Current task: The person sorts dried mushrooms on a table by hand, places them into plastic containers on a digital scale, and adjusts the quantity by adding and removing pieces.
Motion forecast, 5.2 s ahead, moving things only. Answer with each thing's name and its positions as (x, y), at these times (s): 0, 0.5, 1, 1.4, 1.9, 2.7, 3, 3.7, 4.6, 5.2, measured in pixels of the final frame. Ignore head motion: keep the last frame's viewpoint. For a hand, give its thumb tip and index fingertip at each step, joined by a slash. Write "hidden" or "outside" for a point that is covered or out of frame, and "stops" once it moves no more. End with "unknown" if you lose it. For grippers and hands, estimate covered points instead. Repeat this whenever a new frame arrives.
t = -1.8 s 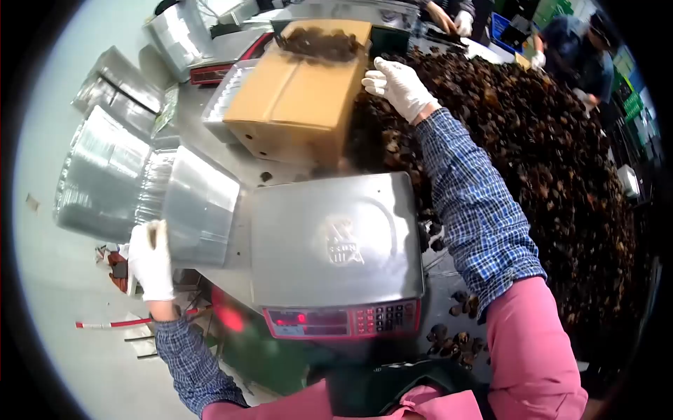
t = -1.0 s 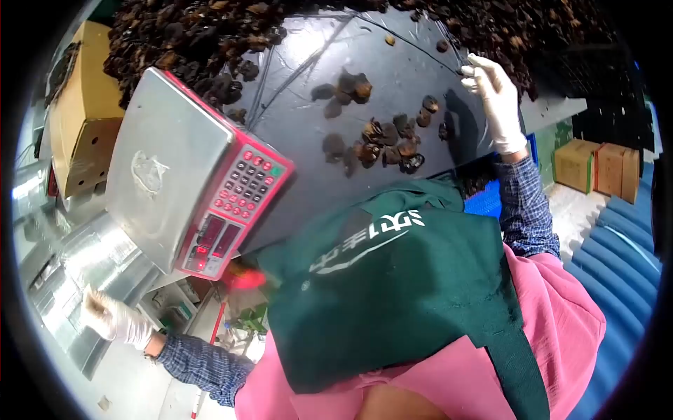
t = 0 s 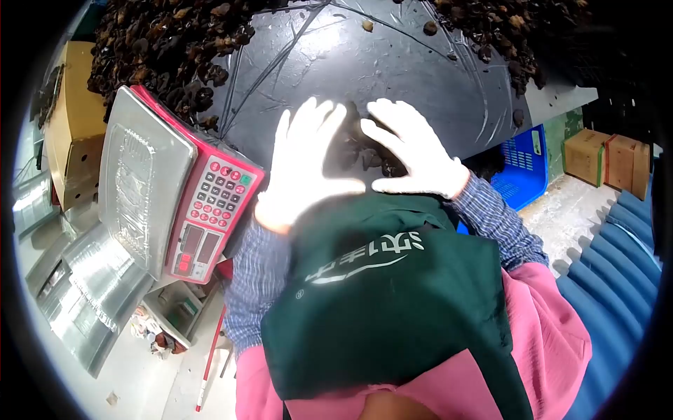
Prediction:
handful of dark mushrooms: (363, 147) (340, 100) (104, 200) (128, 209) (130, 199) stops
left hand: (362, 187)/(342, 108) (339, 103)/(328, 72) (109, 192)/(80, 182) (141, 217)/(112, 203) (146, 220)/(116, 206) (149, 225)/(104, 206) (150, 226)/(97, 206) (163, 114)/(97, 91) (362, 91)/(314, 26) (352, 84)/(277, 32)
right hand: (377, 180)/(369, 121) (339, 102)/(322, 77) (106, 194)/(86, 185) (115, 214)/(93, 196) (341, 129)/(332, 115) (139, 170)/(121, 165) (132, 153)/(108, 144) unknown

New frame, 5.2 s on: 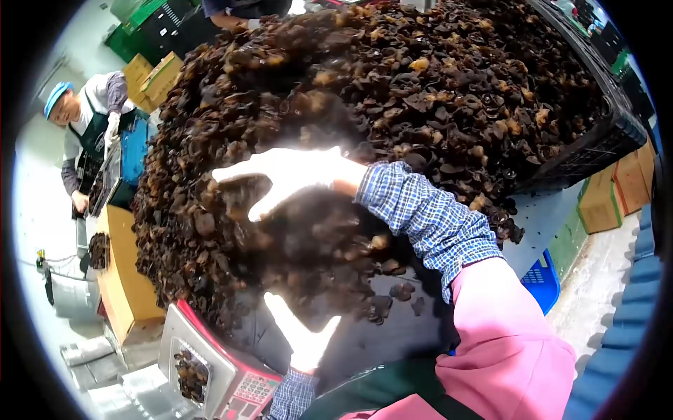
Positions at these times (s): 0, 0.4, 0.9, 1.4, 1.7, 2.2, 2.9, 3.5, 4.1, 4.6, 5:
handful of dark mushrooms: hidden hidden hidden (331, 330) (331, 330) (331, 330) (331, 330) (323, 350) (251, 371) (180, 371) (181, 373)
left hand: (336, 318)/(273, 295) (325, 322)/(269, 304) (323, 304)/(284, 281) (326, 378)/(323, 368) (299, 384)/(298, 376) (331, 369)/(322, 356) (323, 393)/(293, 377) (328, 366)/(296, 340) (255, 384)/(223, 367) (186, 386)/(165, 374) (188, 389)/(171, 379)
right hand: (254, 223)/(216, 178) (264, 196)/(249, 180) (326, 284)/(310, 261) (359, 381)/(348, 381) (418, 332)/(398, 325) (384, 343)/(381, 331) (419, 356)/(412, 352) (345, 356)/(306, 339) (260, 382)/(225, 366) (191, 373)/(160, 359) (185, 389)/(169, 385)

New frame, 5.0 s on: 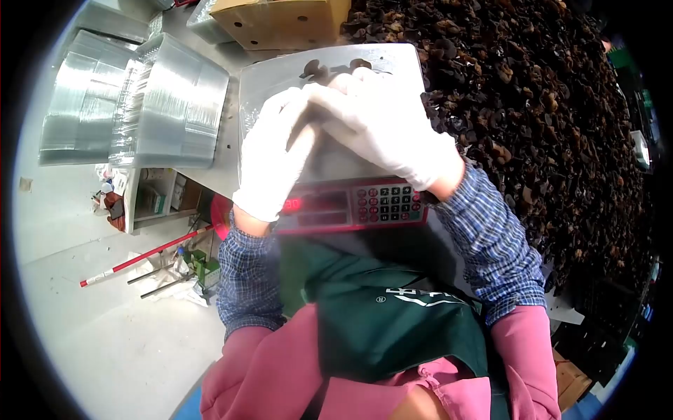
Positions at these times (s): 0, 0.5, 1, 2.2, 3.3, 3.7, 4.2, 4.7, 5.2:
handful of dark mushrooms: (349, 103) (344, 106) (344, 106) (344, 106) (344, 106) (344, 106) (318, 119) (333, 118) (333, 118)
left hand: (311, 128)/(306, 93) (289, 125)/(258, 92) (332, 126)/(314, 72) (279, 83)/(277, 58) (311, 172)/(289, 85) (304, 156)/(287, 87) (313, 146)/(310, 90) (215, 147)/(198, 119) (239, 165)/(221, 135)
right hand: (331, 125)/(318, 94) (506, 265)/(509, 248) (519, 274)/(527, 253) (502, 292)/(506, 257) (483, 252)/(486, 243) (449, 157)/(455, 108) (332, 110)/(324, 86) (486, 139)/(465, 141) (457, 206)/(452, 195)

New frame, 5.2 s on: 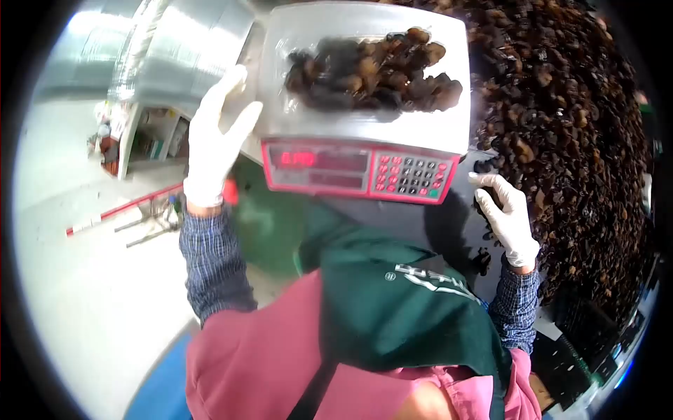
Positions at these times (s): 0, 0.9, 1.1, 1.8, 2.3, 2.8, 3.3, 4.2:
clear plastic tray: (366, 76) (366, 76) (366, 76) (366, 76) outside outside stops
clear plastic tray: hidden hidden hidden hidden hidden (189, 18) (190, 45) (384, 66)
handful of dark mushrooms: (370, 76) (370, 76) (370, 76) (370, 76) outside outside stops
left hand: (254, 108)/(240, 73) (275, 94)/(263, 59) (272, 96)/(262, 66) (272, 101)/(266, 81) (249, 16)/(253, 6) (152, 27)/(136, 12) (133, 59)/(135, 65) (469, 251)/(490, 226)
right hand: (478, 193)/(474, 181) (439, 53)/(429, 47) (402, 20)/outside (489, 68)/(483, 70) (455, 4)/(454, 8) outside (590, 180)/(584, 159) (477, 262)/(494, 245)

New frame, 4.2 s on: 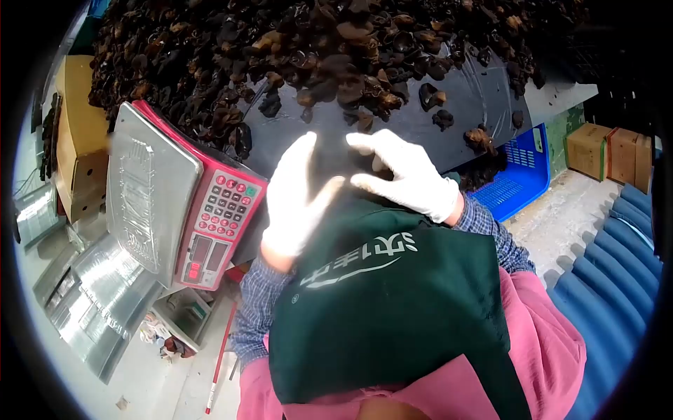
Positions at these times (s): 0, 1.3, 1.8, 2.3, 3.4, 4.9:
brown mushroom piece: (478, 139) (478, 139) (496, 148) (507, 130) (503, 138) (503, 138)
left hand: (339, 179)/(318, 140) (346, 182)/(324, 142) (344, 181)/(327, 142) (327, 193)/(306, 163) (326, 178)/(329, 164) (352, 184)/(292, 129)
right hand: (357, 178)/(351, 143) (409, 155)/(412, 151) (485, 164)/(492, 168) (488, 150)/(489, 141) (471, 182)/(468, 164) (408, 140)/(392, 123)

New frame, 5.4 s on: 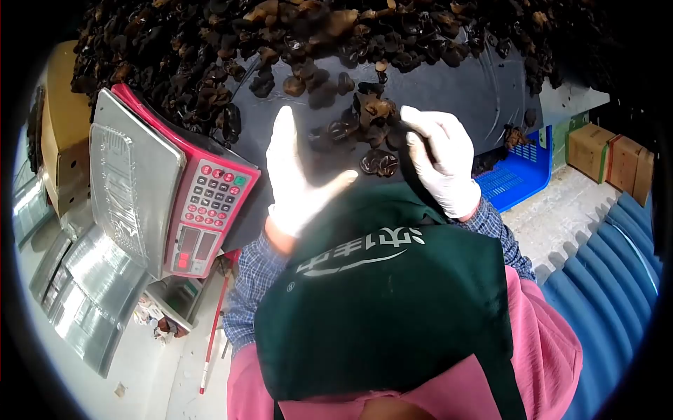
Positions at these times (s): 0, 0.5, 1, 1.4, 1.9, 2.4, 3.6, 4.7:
handful of dark mushrooms: hidden hidden hidden hidden hidden hidden (322, 111) (340, 135)
brown mushroom piece: (373, 108) (373, 108) (372, 117) (485, 168) hidden hidden hidden hidden
left hand: (358, 175)/(294, 104) (353, 175)/(290, 113) (358, 178)/(300, 107) (359, 179)/(301, 108) (360, 182)/(302, 116) (339, 167)/(331, 128) (342, 167)/(267, 110) (334, 160)/(261, 108)
right hand: (412, 135)/(407, 114) (439, 128)/(431, 116) (374, 124)/(371, 99) (490, 172)/(488, 157) (350, 170)/(335, 119) (511, 140)/(522, 125) (342, 81)/(330, 40) (423, 86)/(401, 69)

